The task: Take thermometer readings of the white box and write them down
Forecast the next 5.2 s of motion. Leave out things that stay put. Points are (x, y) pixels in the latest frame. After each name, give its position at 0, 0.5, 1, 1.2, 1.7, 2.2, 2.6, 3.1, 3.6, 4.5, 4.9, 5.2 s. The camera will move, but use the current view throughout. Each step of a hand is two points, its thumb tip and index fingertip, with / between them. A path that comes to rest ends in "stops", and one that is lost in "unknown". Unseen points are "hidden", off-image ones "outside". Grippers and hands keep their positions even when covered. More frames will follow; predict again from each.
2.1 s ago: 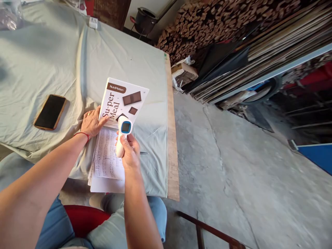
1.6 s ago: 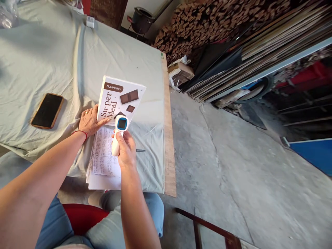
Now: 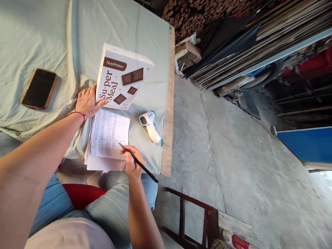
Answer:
white and blue infrared thermometer: (150, 126) (150, 126) (150, 126) (150, 126) (150, 126) (150, 126) (150, 126) (150, 126) (150, 126) (145, 109) (119, 107) (118, 107)
black pen: (139, 163) (136, 163) (133, 163) (133, 163) (133, 163) (133, 163) (134, 164) (136, 164) (141, 168) (117, 139) stops
left hand: (108, 100)/(99, 88) (110, 100)/(100, 88) (110, 100)/(100, 88) (110, 100)/(100, 89) (110, 99)/(100, 89) (110, 100)/(100, 88) (110, 100)/(100, 88) (111, 99)/(100, 88) (108, 98)/(100, 88) (101, 95)/(96, 88) stops
right hand: (126, 151)/(124, 150) (120, 152)/(118, 153) (118, 152)/(116, 154) (118, 153)/(116, 155) (119, 152)/(117, 154) (120, 153)/(118, 155) (121, 153)/(119, 155) (122, 153)/(121, 155) (131, 150)/(129, 149) (138, 117)/(136, 119) (116, 111)/(114, 117) (115, 110)/(114, 117)

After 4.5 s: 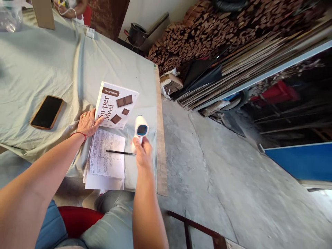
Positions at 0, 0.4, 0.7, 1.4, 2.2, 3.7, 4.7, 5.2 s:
white and blue infrared thermometer: (140, 131) (118, 130) (117, 130) (122, 131) (140, 153) stops
black pen: (120, 152) (120, 152) (120, 152) (120, 152) (120, 152) (130, 181) stops
right hand: (134, 138)/(132, 139) (115, 133)/(113, 137) (114, 132)/(113, 137) (118, 134)/(117, 136) (133, 157)/(129, 154) (115, 171)/(113, 172) stops

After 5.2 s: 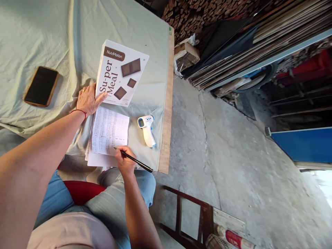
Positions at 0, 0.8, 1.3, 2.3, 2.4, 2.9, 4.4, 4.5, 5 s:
white and blue infrared thermometer: (147, 130) (147, 130) (147, 130) (147, 130) (147, 130) (146, 110) (123, 99) (128, 101) (150, 116)
black pen: (133, 160) (133, 160) (133, 161) (115, 126) (112, 124) stops
right hand: (118, 150)/(116, 151) (118, 150)/(116, 152) (119, 150)/(117, 152) (128, 131)/(128, 129) (134, 131)/(137, 127) (140, 121)/(134, 125) (123, 112)/(116, 122) (127, 115)/(117, 122) (142, 124)/(131, 129)

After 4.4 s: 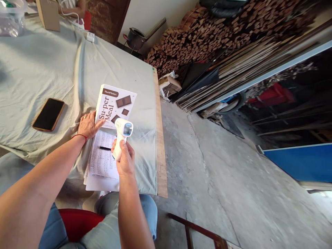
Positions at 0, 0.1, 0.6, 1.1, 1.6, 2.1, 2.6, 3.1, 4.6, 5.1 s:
white and blue infrared thermometer: (121, 136) (125, 138) (141, 146) (143, 147) (142, 154) stops
black pen: (106, 149) (106, 149) (106, 149) (106, 149) (123, 150) (131, 193) (135, 190) (134, 188) stops
right hand: (122, 139)/(116, 146) (125, 142)/(117, 147) (138, 150)/(129, 153) (138, 151)/(142, 148) (126, 156)/(125, 156) (115, 177)/(116, 177) (118, 177)/(117, 178) (117, 175)/(117, 176) stops

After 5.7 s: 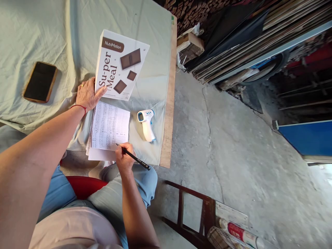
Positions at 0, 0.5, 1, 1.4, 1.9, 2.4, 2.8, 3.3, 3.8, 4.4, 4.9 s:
white and blue infrared thermometer: (147, 124) (147, 124) (147, 124) (145, 110) (119, 93) (119, 94) (126, 99) (138, 113) (141, 124) stops
black pen: (133, 157) (143, 162) (110, 129) (110, 129) (110, 129) (110, 129) (110, 129) (110, 129) (110, 129) (138, 159) (135, 157)
left hand: (107, 87)/(100, 83) (106, 87)/(99, 84) (101, 88)/(96, 84) (100, 89)/(95, 84) (100, 88)/(94, 83) (101, 89)/(94, 83) (100, 89)/(94, 83) (101, 87)/(95, 83) (102, 87)/(96, 82) (106, 87)/(98, 83) (106, 87)/(98, 83)
right hand: (120, 147)/(119, 148) (130, 146)/(127, 145) (130, 124)/(133, 122) (139, 117)/(141, 117) (120, 100)/(116, 111) (120, 99)/(115, 109) (128, 104)/(119, 113) (133, 120)/(136, 120) (123, 131)/(120, 131) (119, 148)/(118, 148) (118, 148)/(116, 149)

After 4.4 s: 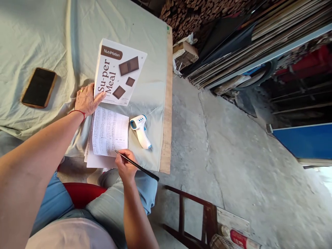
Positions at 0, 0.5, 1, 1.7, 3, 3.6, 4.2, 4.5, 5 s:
white and blue infrared thermometer: (141, 131) (141, 131) (141, 131) (141, 131) (141, 131) (141, 131) (141, 131) (141, 131) (137, 124)
black pen: (137, 165) (134, 164) (131, 164) (132, 166) (135, 164) (137, 167) (135, 164) (144, 160) (101, 125)
right hand: (117, 154)/(116, 154) (116, 154)/(115, 155) (116, 154)/(115, 156) (117, 154)/(115, 155) (120, 154)/(118, 156) (122, 155)/(120, 156) (120, 155)/(119, 157) (129, 142)/(127, 140) (131, 130)/(138, 128)

